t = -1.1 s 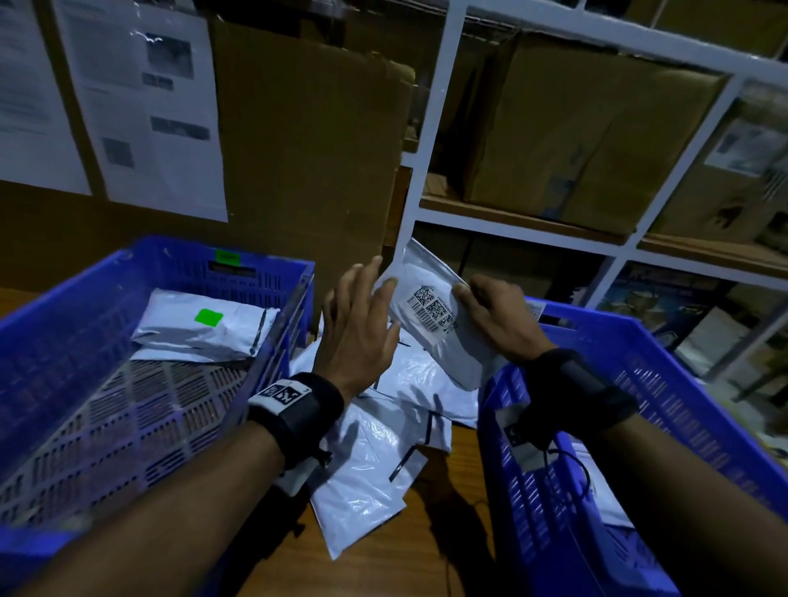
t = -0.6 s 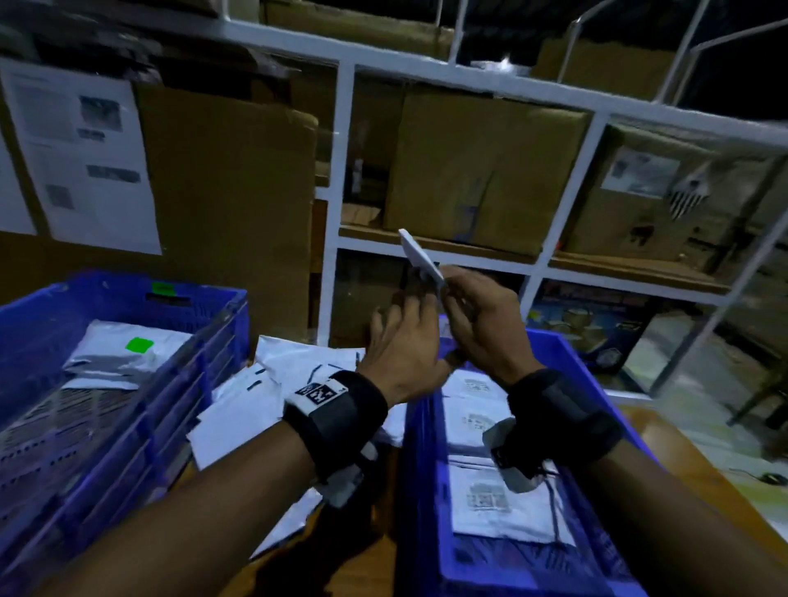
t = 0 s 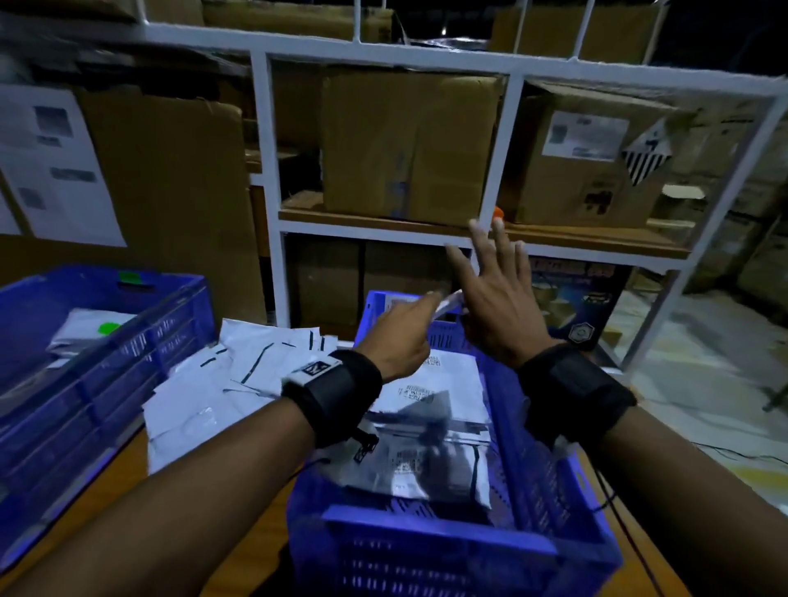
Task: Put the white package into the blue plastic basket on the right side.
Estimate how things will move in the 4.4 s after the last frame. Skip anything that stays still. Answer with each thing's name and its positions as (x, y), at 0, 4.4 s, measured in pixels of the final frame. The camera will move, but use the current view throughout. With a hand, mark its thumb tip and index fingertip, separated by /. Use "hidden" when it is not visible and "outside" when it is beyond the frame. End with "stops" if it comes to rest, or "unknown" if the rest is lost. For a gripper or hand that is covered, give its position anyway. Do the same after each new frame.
white package with barcode label: (447, 303) (425, 444)
left hand: (413, 330)/(438, 287) (420, 494)/(414, 443)
right hand: (473, 305)/(453, 246) (432, 491)/(430, 449)

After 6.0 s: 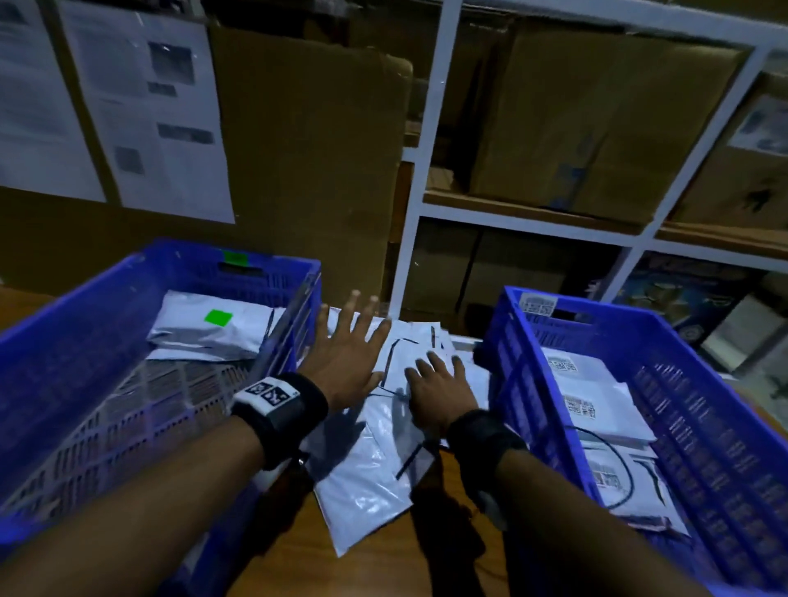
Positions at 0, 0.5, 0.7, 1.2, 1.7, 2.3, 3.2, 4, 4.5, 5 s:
white package with barcode label: (421, 361) (417, 369) (403, 371) (407, 362) (479, 274) (612, 316) (600, 421) (604, 474) (609, 473) (609, 470)
left hand: (385, 371)/(387, 314) (385, 390)/(389, 345) (378, 373)/(383, 320) (372, 330)/(366, 296) (426, 321)/(426, 253) (617, 324)/(637, 278) (603, 456)/(586, 399) (638, 529)/(600, 450) (637, 542)/(601, 457) (638, 544)/(607, 456)
right hand: (408, 396)/(409, 368) (417, 401)/(421, 381) (411, 369)/(408, 351) (420, 348)/(425, 348) (516, 266)/(538, 288) (676, 315)/(662, 288) (656, 468)/(619, 409) (630, 514)/(603, 451) (631, 519)/(604, 454) (641, 506)/(612, 460)

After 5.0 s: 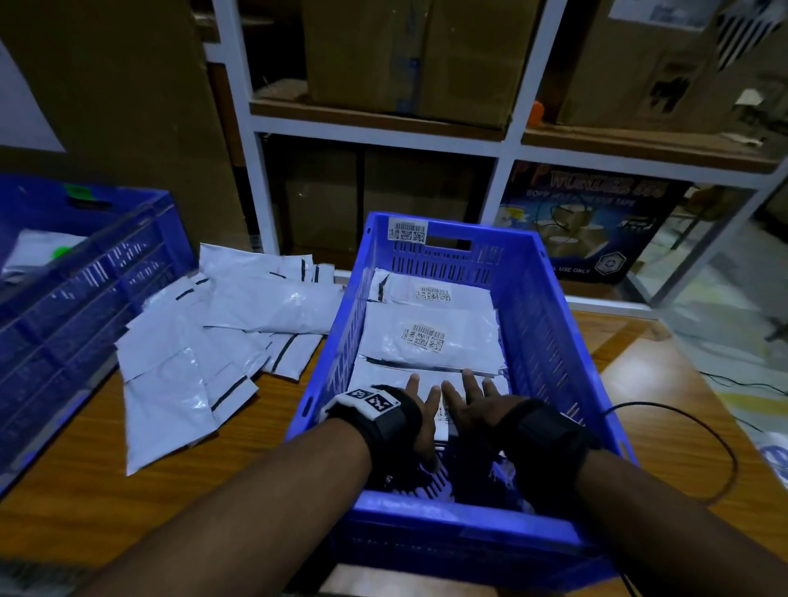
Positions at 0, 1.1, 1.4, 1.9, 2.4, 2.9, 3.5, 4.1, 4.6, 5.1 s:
white package with barcode label: (273, 305) (273, 305) (273, 305) (273, 305) (273, 305) (273, 305) (273, 305) (273, 305) (273, 305) (192, 304)
left hand: (435, 465)/(438, 383) (433, 466)/(433, 390) (429, 459)/(428, 396) (439, 463)/(437, 384) (443, 384)/(433, 322) (431, 258)/(427, 179) (210, 194)/(182, 91) (172, 301)/(183, 241) (186, 299)/(197, 250) (163, 277)/(181, 255)
right hand: (460, 431)/(451, 388) (459, 408)/(458, 382) (460, 403)/(463, 388) (448, 427)/(459, 387) (448, 364)/(458, 341) (452, 253)/(469, 192) (234, 166)/(231, 99) (216, 304)/(232, 275) (249, 332)/(251, 308) (181, 293)/(191, 290)

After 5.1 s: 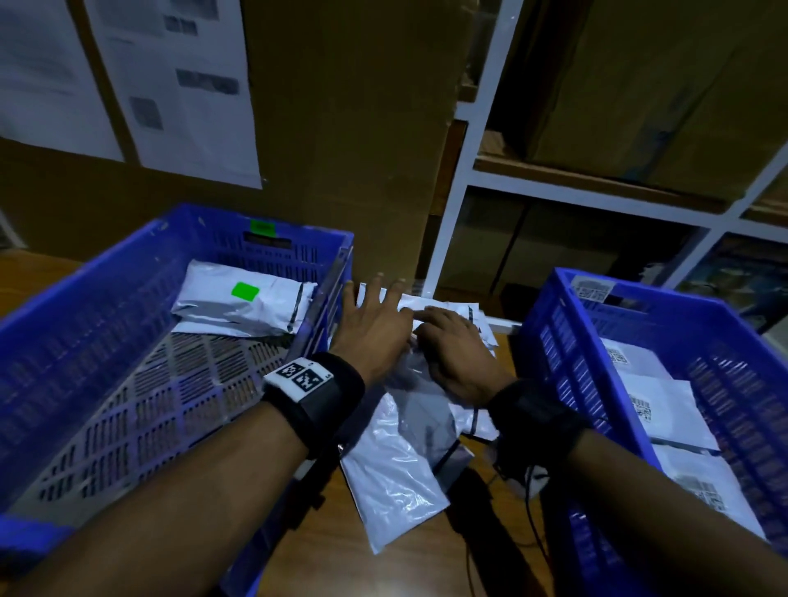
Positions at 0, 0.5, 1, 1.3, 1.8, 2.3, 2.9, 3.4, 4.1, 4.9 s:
white package with barcode label: (416, 363) (439, 316) (559, 303) (659, 333) (701, 323) (656, 342) (620, 346) (615, 347) stops
left hand: (402, 336)/(410, 312) (406, 294)/(403, 293) (513, 327)/(537, 244) (612, 325)/(672, 259) (710, 343)/(707, 278) (642, 348)/(635, 319) (609, 353)/(611, 313) (607, 357)/(606, 322) (623, 368)/(607, 335) (612, 373)/(607, 341)
right hand: (431, 357)/(420, 350) (462, 333)/(471, 311) (588, 309)/(599, 301) (714, 339)/(683, 317) (733, 384)/(754, 298) (706, 369)/(699, 321) (645, 367)/(642, 334) (633, 366)/(628, 332) (628, 374)/(623, 338) (623, 369)/(617, 349)

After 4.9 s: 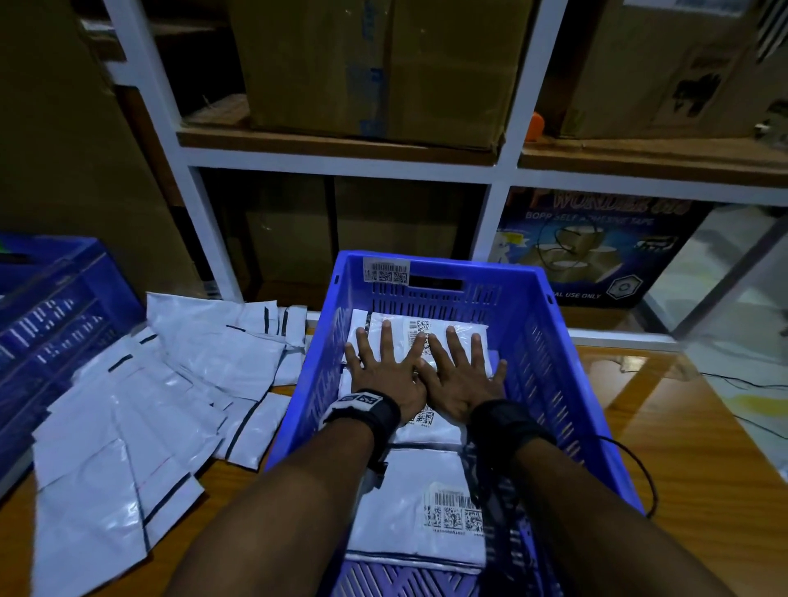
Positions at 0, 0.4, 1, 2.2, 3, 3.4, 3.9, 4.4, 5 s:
glossy white package with barcode label: (89, 519) (89, 519) (89, 519) (89, 519) (107, 477) (81, 450) (53, 382) (79, 356) (162, 243)
left hand: (420, 366)/(418, 329) (420, 368)/(417, 331) (431, 349)/(421, 300) (115, 350)/(123, 289) (104, 395)/(131, 349) (73, 475)/(87, 395) (43, 399)/(15, 322) (60, 393)/(8, 301) (260, 353)/(213, 228)
right hand: (417, 363)/(432, 336) (417, 363)/(431, 337) (433, 323)/(442, 301) (138, 342)/(170, 321) (74, 527)/(115, 453) (98, 457)/(119, 435) (97, 409)/(111, 386) (102, 314)/(125, 331) (224, 268)/(278, 267)

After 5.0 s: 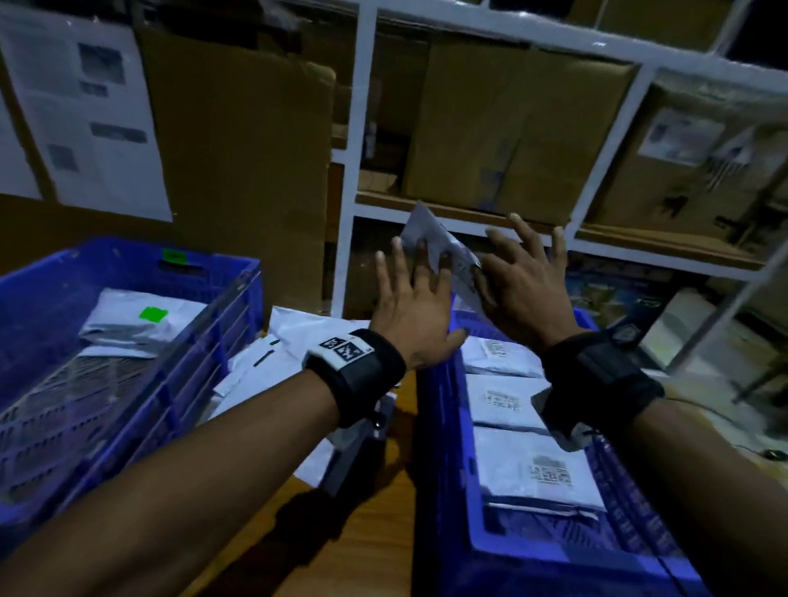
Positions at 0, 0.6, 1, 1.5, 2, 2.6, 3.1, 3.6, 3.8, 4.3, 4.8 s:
glossy white package with barcode label: (443, 256) (599, 295) (572, 363) (535, 392) (521, 397) (517, 398) (514, 398) (524, 392) (538, 397) stops
left hand: (469, 327)/(445, 253) (551, 359)/(538, 309) (528, 375)/(540, 343) (503, 383)/(500, 360) (513, 444)/(505, 387) (489, 460)/(502, 393) (487, 461)/(500, 394) (498, 435)/(503, 377) (520, 384)/(505, 339) (462, 304)/(460, 246) (304, 309)/(313, 262)
right hand: (477, 272)/(481, 278) (585, 330)/(557, 325) (592, 362)/(579, 311) (544, 398)/(536, 379) (528, 422)/(526, 392) (512, 433)/(513, 395) (510, 428)/(509, 397) (518, 408)/(517, 380) (531, 372)/(531, 345) (498, 309)/(496, 267) (348, 311)/(349, 276)

